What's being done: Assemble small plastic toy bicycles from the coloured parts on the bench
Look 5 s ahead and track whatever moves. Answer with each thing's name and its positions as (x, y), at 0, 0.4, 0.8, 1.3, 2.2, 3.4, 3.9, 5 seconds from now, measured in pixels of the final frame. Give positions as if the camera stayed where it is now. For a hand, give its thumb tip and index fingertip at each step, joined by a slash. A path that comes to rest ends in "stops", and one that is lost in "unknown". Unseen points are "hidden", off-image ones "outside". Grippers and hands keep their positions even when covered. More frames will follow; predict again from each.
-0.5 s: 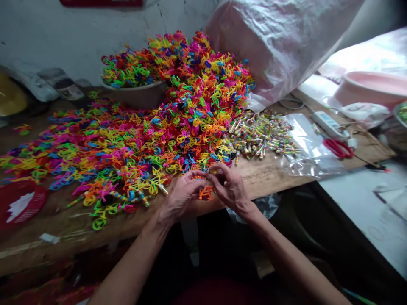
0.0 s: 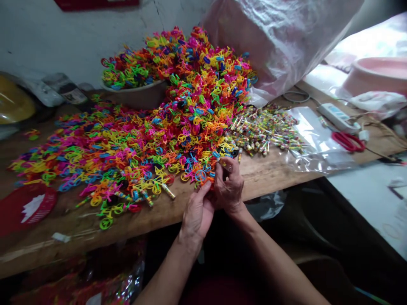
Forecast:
orange toy bicycle with blue wheels: (211, 180) (210, 187) (214, 198) (214, 203) (225, 214) (136, 195) stops
small foil-wrapped stick: (217, 174) (219, 180) (224, 192) (220, 199) (228, 209) (150, 202) stops
pink toy bicycle with yellow wheels: hidden hidden hidden hidden hidden (187, 170) (174, 179) (198, 179)
small foil-wrapped stick: hidden hidden hidden hidden hidden hidden (241, 155) (212, 180)
left hand: (211, 182)/(213, 178) (211, 187)/(211, 186) (212, 196)/(216, 199) (214, 204)/(217, 203) (224, 213)/(226, 215) (190, 174)/(187, 173) (178, 175)/(179, 174) (199, 177)/(205, 180)
right hand: (218, 168)/(219, 162) (224, 177)/(223, 177) (225, 194)/(222, 190) (228, 203)/(223, 199) (236, 214)/(231, 211) (241, 162)/(240, 159) (241, 160)/(240, 157) (215, 183)/(211, 181)

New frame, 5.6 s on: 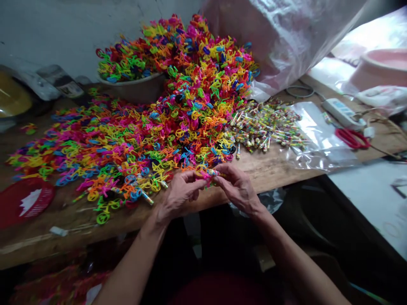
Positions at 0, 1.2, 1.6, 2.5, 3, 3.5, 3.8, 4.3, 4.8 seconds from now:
pink toy bicycle with yellow wheels: (205, 175) (205, 184) (208, 187) (130, 170) hidden hidden hidden hidden hidden
small foil-wrapped stick: (213, 173) (212, 184) (213, 188) hidden hidden hidden hidden hidden hidden
orange toy bicycle with one red wheel: hidden hidden hidden hidden (190, 166) (166, 164) (202, 175) (250, 220) hidden
left hand: (209, 180)/(205, 184) (207, 184)/(208, 184) (210, 189)/(212, 189) (140, 167)/(131, 163) (187, 172)/(191, 164) (170, 159)/(171, 159) (202, 173)/(200, 175) (254, 229)/(246, 229) (240, 224)/(238, 224)
right hand: (215, 179)/(213, 173) (216, 188)/(212, 185) (218, 188)/(213, 189) (223, 178)/(218, 174) (241, 165)/(236, 161) (240, 157)/(239, 151) (223, 170)/(220, 169) (260, 219)/(254, 216) unknown

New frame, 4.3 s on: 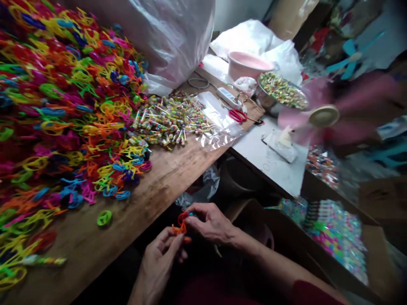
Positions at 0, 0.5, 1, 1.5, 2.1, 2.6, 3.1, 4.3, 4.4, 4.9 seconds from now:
loose green toy wheel: (104, 218) (104, 218) (108, 219) (157, 210) hidden hidden hidden hidden hidden hidden
orange toy bicycle with red and blue wheels: hidden hidden hidden hidden hidden hidden hidden (89, 215) (86, 220) (98, 221)
left hand: (187, 232)/(185, 233) (172, 237)/(174, 235) (91, 233)/(89, 230) (147, 219)/(146, 208) (101, 204)/(113, 184) (75, 203)/(81, 193) (55, 204)/(59, 196) (49, 225)/(92, 217) (54, 227)/(97, 219) (100, 227)/(108, 218)

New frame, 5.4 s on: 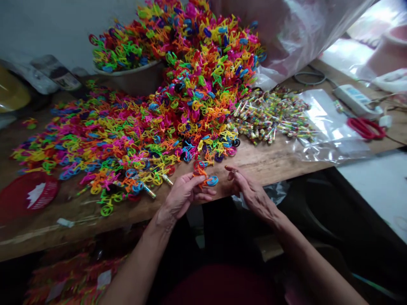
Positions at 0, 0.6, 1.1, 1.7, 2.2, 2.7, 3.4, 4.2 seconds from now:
orange toy bicycle with red and blue wheels: (205, 175) (214, 187) (219, 193) (220, 193) (220, 197) (210, 191) hidden hidden
small foil-wrapped stick: hidden (228, 187) (225, 190) (223, 192) (225, 195) (214, 192) (149, 163) (149, 163)
left hand: (208, 181)/(209, 180) (216, 193)/(219, 194) (220, 196)/(226, 195) (221, 195)/(229, 196) (223, 199)/(229, 201) (214, 190)/(210, 193) (207, 173)/(210, 159) (195, 171)/(197, 172)

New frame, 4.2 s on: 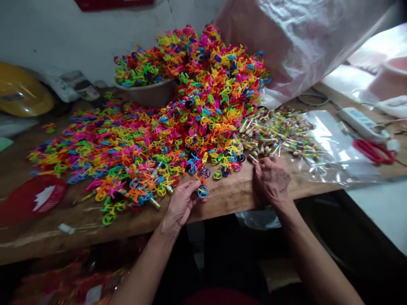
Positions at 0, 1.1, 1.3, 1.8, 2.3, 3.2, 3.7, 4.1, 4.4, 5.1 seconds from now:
orange toy bicycle with purple and blue wheels: (203, 183) (215, 189) (218, 192) (219, 198) (220, 197) hidden hidden hidden hidden hidden
small foil-wrapped stick: (254, 160) (227, 189) (224, 193) (222, 198) (224, 198) hidden hidden hidden hidden hidden
yellow toy bicycle with yellow and red wheels: hidden hidden hidden hidden hidden (204, 155) (194, 167) (203, 178) (216, 174) (219, 187)
small foil-wrapped stick: hidden hidden hidden hidden hidden hidden (258, 147) (251, 156) (245, 165) (226, 189)
left hand: (201, 183)/(202, 184) (217, 194)/(220, 193) (218, 197)/(223, 195) (217, 201)/(223, 201) (219, 196)/(220, 197) (203, 159)/(201, 157) (194, 175)/(194, 166) (203, 171)/(211, 173) (228, 177)/(232, 186) (220, 192)/(224, 191)
right hand: (257, 163)/(261, 165) (232, 196)/(227, 190) (233, 199)/(230, 194) (233, 206)/(226, 203) (234, 201)/(229, 194) (272, 154)/(270, 151) (265, 149)/(263, 149) (233, 164)/(228, 158) (225, 178)/(217, 171) (232, 191)/(226, 187)

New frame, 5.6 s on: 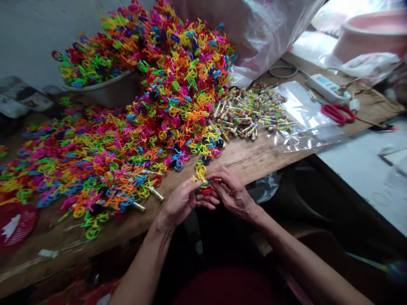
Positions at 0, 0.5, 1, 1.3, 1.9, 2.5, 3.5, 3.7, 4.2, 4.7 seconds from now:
yellow toy bicycle with yellow and red wheels: (203, 179) (207, 183) (209, 187) (154, 175) hidden hidden hidden hidden hidden hidden
small foil-wrapped stick: (208, 181) (211, 187) (211, 190) hidden hidden hidden hidden hidden hidden hidden
yellow toy bicycle with purple and blue wheels: hidden hidden hidden hidden (198, 155) (182, 161) (194, 172) (199, 174) (201, 176) (205, 176)
small foil-wrapped stick: hidden hidden hidden hidden hidden (223, 131) (204, 172) (201, 174) (207, 175) (211, 177)
left hand: (204, 183)/(210, 183) (208, 188)/(213, 189) (213, 191)/(217, 191) (167, 180)/(157, 180) (204, 162)/(201, 160) (190, 165)/(189, 163) (195, 177)/(198, 175) (200, 177)/(204, 176) (201, 180)/(207, 179) (208, 177)/(209, 181)
right hand: (218, 184)/(210, 180) (220, 187)/(213, 183) (221, 195)/(210, 191) (222, 179)/(214, 174) (233, 151)/(228, 148) (223, 139)/(219, 136) (206, 175)/(199, 172) (209, 177)/(204, 173) (214, 179)/(208, 175) (218, 181)/(213, 180)

